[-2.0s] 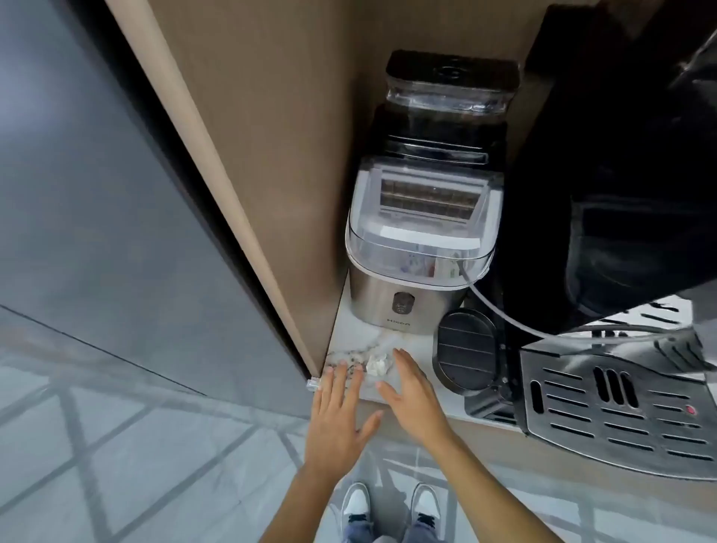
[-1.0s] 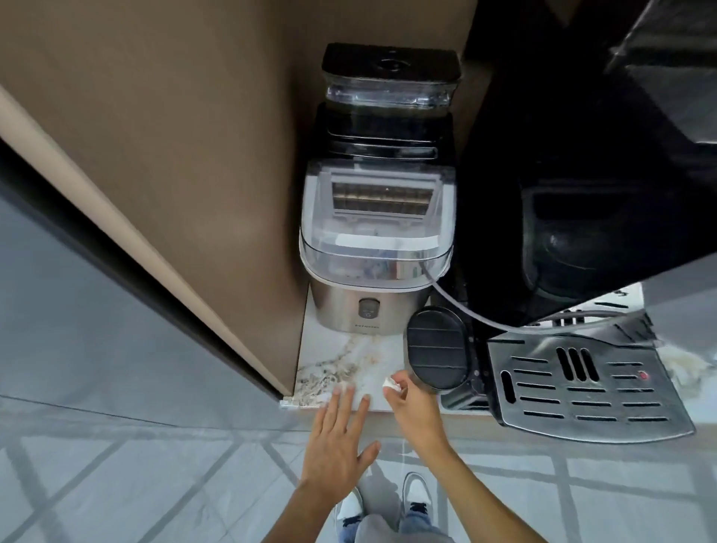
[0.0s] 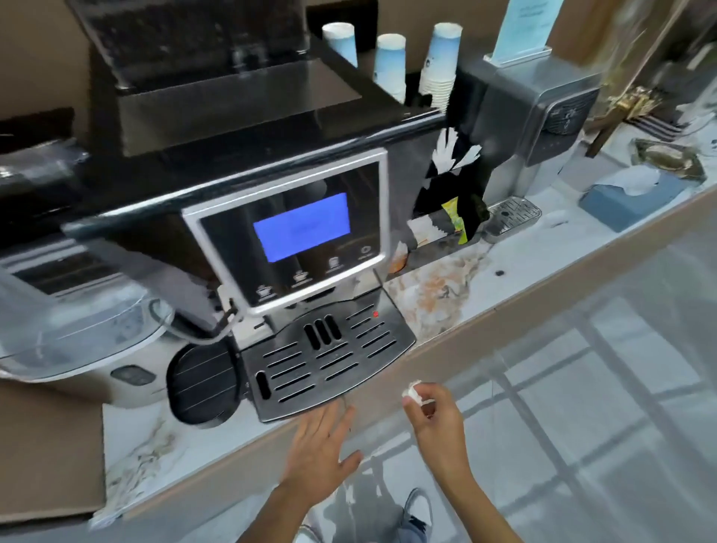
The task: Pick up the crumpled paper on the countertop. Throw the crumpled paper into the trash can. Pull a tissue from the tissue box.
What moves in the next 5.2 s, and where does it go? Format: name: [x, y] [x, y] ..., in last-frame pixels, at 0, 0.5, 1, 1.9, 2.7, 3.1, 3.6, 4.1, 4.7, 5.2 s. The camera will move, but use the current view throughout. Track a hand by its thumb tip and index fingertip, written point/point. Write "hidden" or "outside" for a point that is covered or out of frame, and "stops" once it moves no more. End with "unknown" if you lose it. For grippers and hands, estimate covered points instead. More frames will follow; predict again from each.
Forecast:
small crumpled white paper: [413, 393] [515, 356] [602, 302] [639, 207] [602, 155] [576, 126] hidden hidden hidden hidden
white tissue sheet: [631, 179] [631, 179] [631, 179] [631, 179] [631, 179] [631, 179] [631, 179] [623, 182] [622, 180] [634, 160]
left hand: [360, 452]/[350, 408] [439, 410]/[420, 377] [534, 340]/[517, 322] [584, 254]/[563, 246] [577, 239]/[550, 229] [578, 236]/[554, 215] [589, 223]/[559, 226] [610, 179]/[595, 189] [612, 172]/[617, 174] [607, 149]/[608, 148]
right hand: [405, 397]/[408, 392] [507, 360]/[509, 356] [589, 307]/[595, 304] [632, 210]/[633, 208] [596, 160]/[597, 155] [572, 129]/[570, 126] [594, 125]/[590, 124] [659, 158]/[655, 158] [646, 173]/[641, 173] [659, 141]/[667, 134]

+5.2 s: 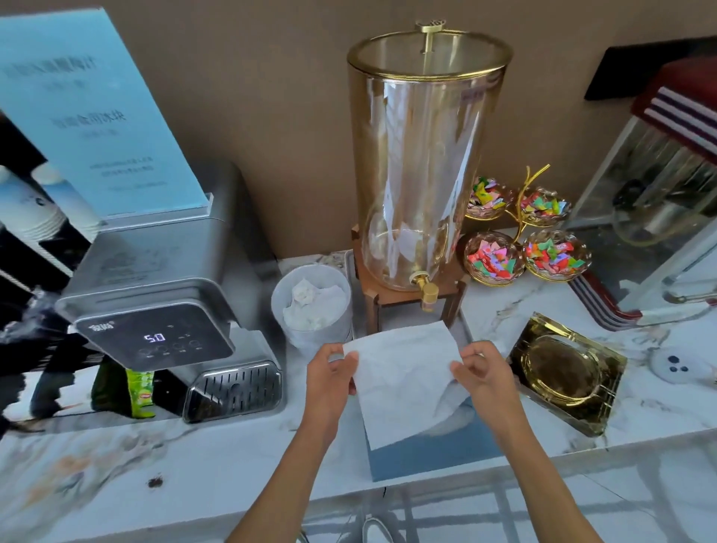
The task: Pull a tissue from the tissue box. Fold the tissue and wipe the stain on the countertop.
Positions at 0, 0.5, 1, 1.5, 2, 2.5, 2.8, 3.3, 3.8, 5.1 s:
white tissue sheet: [406, 381] [291, 436] [132, 523] [118, 540] [130, 524] [136, 516] [131, 503] [131, 514] [132, 533] outside
left hand: [352, 353]/[351, 353] [250, 440]/[249, 435] outside outside outside outside [128, 529]/[117, 541] [126, 531]/[135, 508] outside/[160, 513] outside
right hand: [451, 364]/[459, 359] [333, 386]/[330, 384] [193, 466]/[181, 461] [153, 463]/[152, 468] [144, 458]/[148, 459] [144, 518]/[137, 481] [139, 519]/[143, 479] outside/[142, 515] outside/[121, 533] outside

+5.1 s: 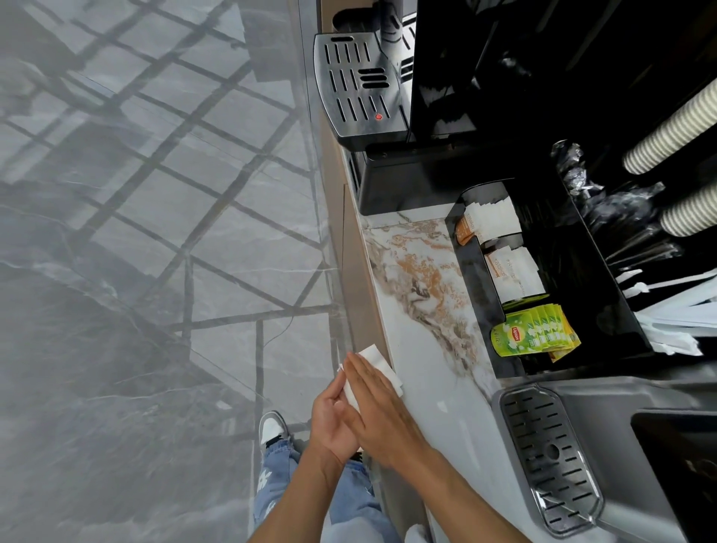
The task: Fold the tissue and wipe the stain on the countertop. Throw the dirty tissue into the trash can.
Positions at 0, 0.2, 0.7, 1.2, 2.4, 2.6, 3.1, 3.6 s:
white tissue sheet: [373, 374] [373, 370] [414, 387] [524, 472] outside outside outside outside
left hand: [349, 372]/[373, 366] [369, 371]/[377, 360] [425, 391]/[429, 367] [540, 477]/[547, 457] outside outside outside outside
right hand: [338, 396]/[344, 353] [344, 392]/[350, 350] [460, 385]/[464, 357] [534, 483]/[536, 460] outside outside outside outside

